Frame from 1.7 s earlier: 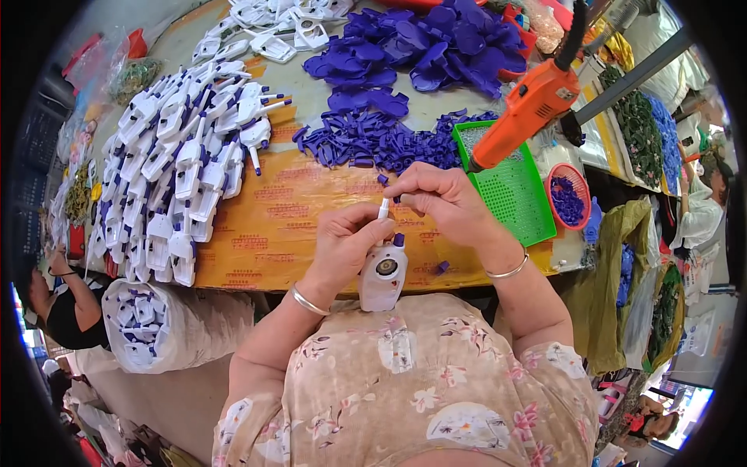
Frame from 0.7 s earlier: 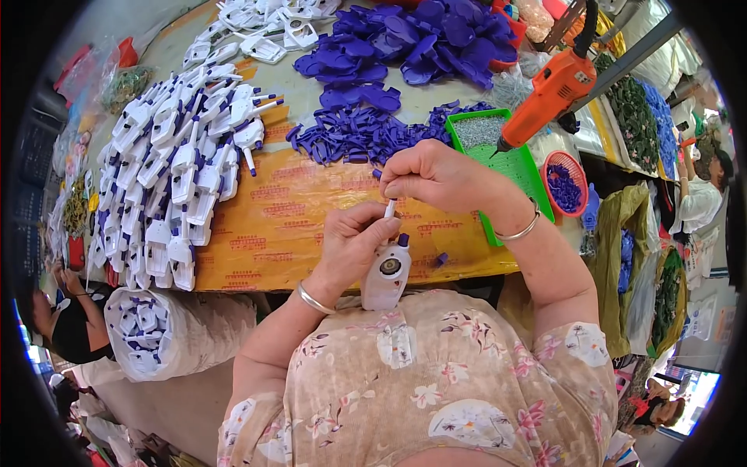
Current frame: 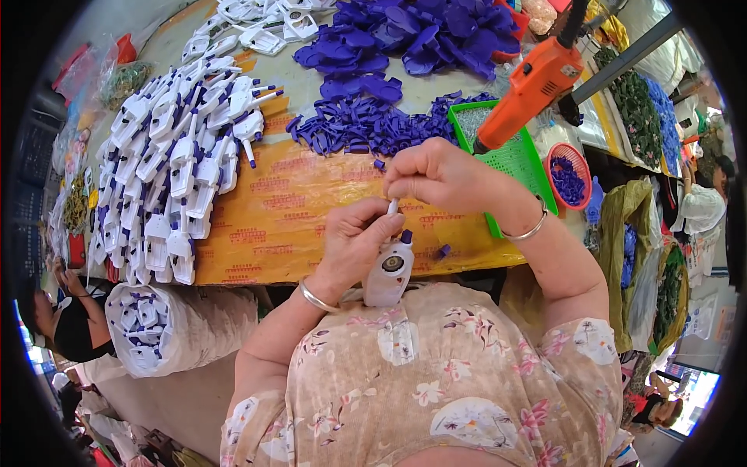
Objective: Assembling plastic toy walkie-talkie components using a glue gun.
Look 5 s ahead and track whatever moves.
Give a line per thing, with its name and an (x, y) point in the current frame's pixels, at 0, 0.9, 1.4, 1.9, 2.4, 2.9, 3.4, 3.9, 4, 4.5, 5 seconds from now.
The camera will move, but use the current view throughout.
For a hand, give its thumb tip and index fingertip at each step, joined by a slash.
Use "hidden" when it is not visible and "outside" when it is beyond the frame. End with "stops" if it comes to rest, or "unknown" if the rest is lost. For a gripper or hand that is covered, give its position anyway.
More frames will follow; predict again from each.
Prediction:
white toy walkie-talkie with speaker: (389, 270) (357, 210) (331, 177) (333, 181) (351, 217) (366, 215) (345, 196) (332, 199) (335, 206) (340, 208) (366, 179)
small purple antenna cap: hidden (318, 145) (284, 133) (287, 130) (296, 151) (308, 156) (298, 165) (241, 207) (243, 215) (252, 209) (389, 97)
purple oval faceplate: (385, 89) (385, 89) (376, 84) (365, 114) (365, 179) (377, 161) (360, 206) (352, 210) (360, 214) (371, 220) (378, 184)
left hand: (398, 220)/(402, 217) (322, 149)/(329, 151) (309, 151)/(324, 149) (313, 154)/(330, 152) (352, 194)/(350, 175) (346, 198)/(354, 174) (347, 199)/(346, 172) (346, 235)/(331, 176) (348, 245)/(332, 187) (348, 240)/(344, 191) (378, 219)/(368, 207)
right hand: (395, 195)/(392, 193) (378, 240)/(367, 226) (385, 104)/(391, 93) (391, 107)/(387, 103) (380, 146)/(387, 134) (373, 182)/(381, 148) (357, 230)/(368, 181) (368, 232)/(368, 195) (368, 233)/(370, 200) (364, 239)/(364, 191) (401, 175)/(383, 164)

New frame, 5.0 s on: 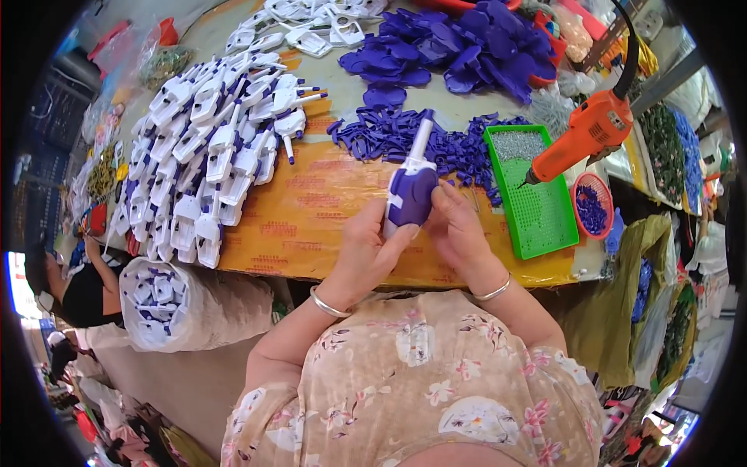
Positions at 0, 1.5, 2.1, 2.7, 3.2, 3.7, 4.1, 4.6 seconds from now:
white shell half with circuit board: hidden hidden hidden hidden (312, 67) (397, 225) (403, 241) (423, 222)
white shell half with speaker: hidden hidden hidden hidden (298, 73) (352, 172) (390, 243) (386, 249)
left hand: (407, 230)/(399, 217) (215, 92)/(210, 89) (283, 48)/(282, 47) (284, 57)/(282, 55) (286, 35)/(292, 35) (357, 197)/(365, 188) (391, 252)/(388, 211) (385, 256)/(381, 210)
right hand: (433, 190)/(417, 178) (400, 214)/(400, 212) (412, 215)/(411, 210) (411, 208)/(411, 204) (411, 205)/(415, 193) (398, 258)/(409, 201) (402, 277)/(403, 227) (419, 256)/(431, 208)

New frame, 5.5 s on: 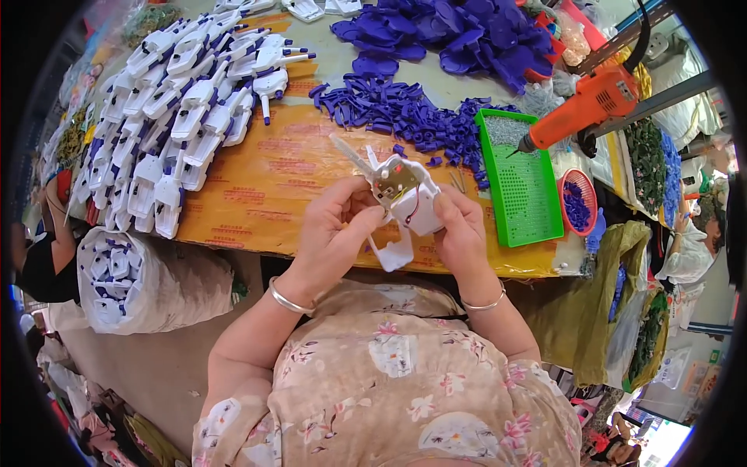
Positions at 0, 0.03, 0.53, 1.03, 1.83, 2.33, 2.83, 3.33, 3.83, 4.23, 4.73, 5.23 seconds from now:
white shell half with circuit board: (409, 196) (407, 194) (385, 191) (373, 166) (363, 208) (367, 212) (362, 218) (369, 222) (360, 218) stops
white shell half with speaker: (390, 243) (389, 243) (387, 243) (370, 217) (402, 248) (382, 262) (415, 200) (405, 213) (394, 226) (395, 225) (406, 217) (400, 204)
left hand: (380, 213)/(382, 187) (379, 210)/(381, 187) (360, 193)/(368, 191) (347, 182)/(351, 173) (347, 199)/(370, 184) (351, 196)/(368, 184) (356, 208)/(365, 182) (358, 230)/(370, 187) (350, 224)/(364, 186) stops
right hand: (439, 201)/(420, 185) (439, 199)/(418, 185) (421, 196)/(409, 182) (396, 222)/(388, 197) (450, 185)/(409, 198) (413, 274)/(401, 258) (425, 211)/(412, 200) (397, 234)/(394, 196) (399, 235)/(405, 189) (391, 242)/(400, 196) (403, 228)/(412, 186) (416, 204)/(401, 177)

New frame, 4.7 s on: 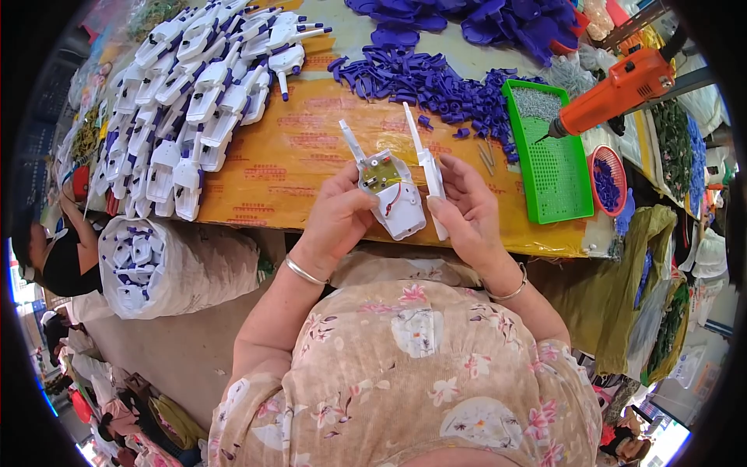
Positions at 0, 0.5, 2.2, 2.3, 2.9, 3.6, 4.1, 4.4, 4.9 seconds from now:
white shell half with circuit board: (390, 195) (385, 194) (377, 162) (371, 159) (125, 214) (81, 214) hidden hidden hidden
white shell half with speaker: (434, 190) (427, 177) (420, 159) (419, 156) (139, 187) (91, 190) (92, 173) hidden hidden
left hand: (376, 201)/(388, 160) (378, 199)/(386, 161) (400, 195)/(398, 168) (400, 195)/(397, 167) (143, 214)/(141, 207) (90, 196)/(90, 198) (89, 179)/(86, 183) (85, 175)/(85, 180) (86, 204)/(91, 197)
right hand: (431, 201)/(440, 158) (444, 177)/(427, 149) (420, 180)/(413, 142) (420, 181)/(411, 143) (426, 200)/(422, 178) (448, 204)/(450, 193) (505, 225)/(503, 218) (503, 217)/(506, 208) (435, 206)/(441, 202)

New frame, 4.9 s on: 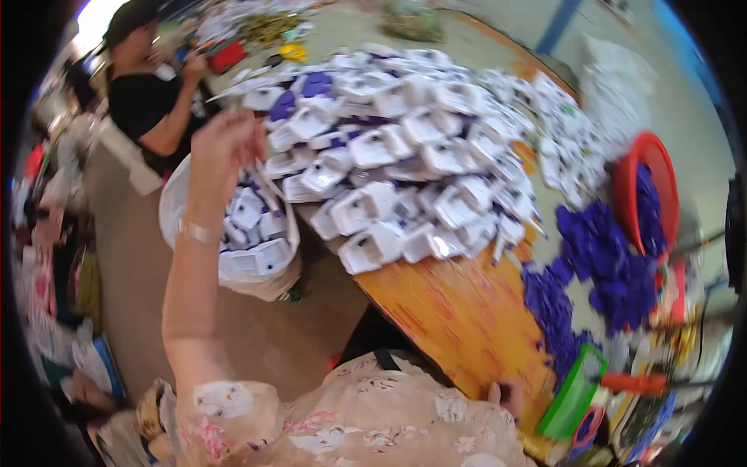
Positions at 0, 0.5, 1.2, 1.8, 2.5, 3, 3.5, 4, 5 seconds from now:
white toy walkie-talkie with purple tip: hidden (523, 124) (523, 124) (503, 111) (530, 108) (593, 257) (502, 342) (504, 334) (504, 334)
left hand: (246, 125)/(254, 123) (518, 293)/(518, 281) (536, 160)/(524, 140) (508, 123)/(504, 115) (529, 123)/(536, 115) (559, 268)/(578, 220) (487, 348)/(488, 319) (233, 115)/(233, 121) (224, 65)/(223, 60)
right hand: (493, 384)/(498, 384) (501, 402)/(504, 402) (521, 401)/(526, 401) (526, 397)/(530, 394) (517, 397)/(521, 396) (527, 391)/(529, 392) (537, 381)/(538, 380) (541, 382)/(542, 383) (538, 383)/(544, 385)

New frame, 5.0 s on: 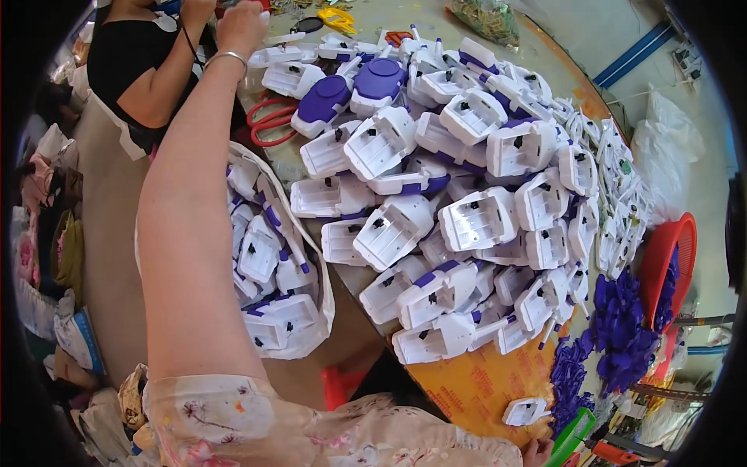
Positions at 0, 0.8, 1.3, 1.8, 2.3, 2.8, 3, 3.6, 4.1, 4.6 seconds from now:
white shell half with circuit board: hidden hidden outside (538, 466) (514, 438) (506, 435) (501, 434) (492, 428) stops
white shell half with speaker: hidden (568, 42) outside (536, 453) (530, 443) (520, 436) (521, 434) (518, 436) (513, 435) (509, 437)
right hand: (536, 438)/(540, 438) (531, 431)/(534, 430) (539, 458)/(530, 443) (559, 456)/(552, 434) (525, 450)/(539, 423) (510, 440)/(529, 421) (509, 439)/(526, 420) (517, 439)/(522, 424) (523, 434)/(518, 421) (520, 436)/(513, 423)

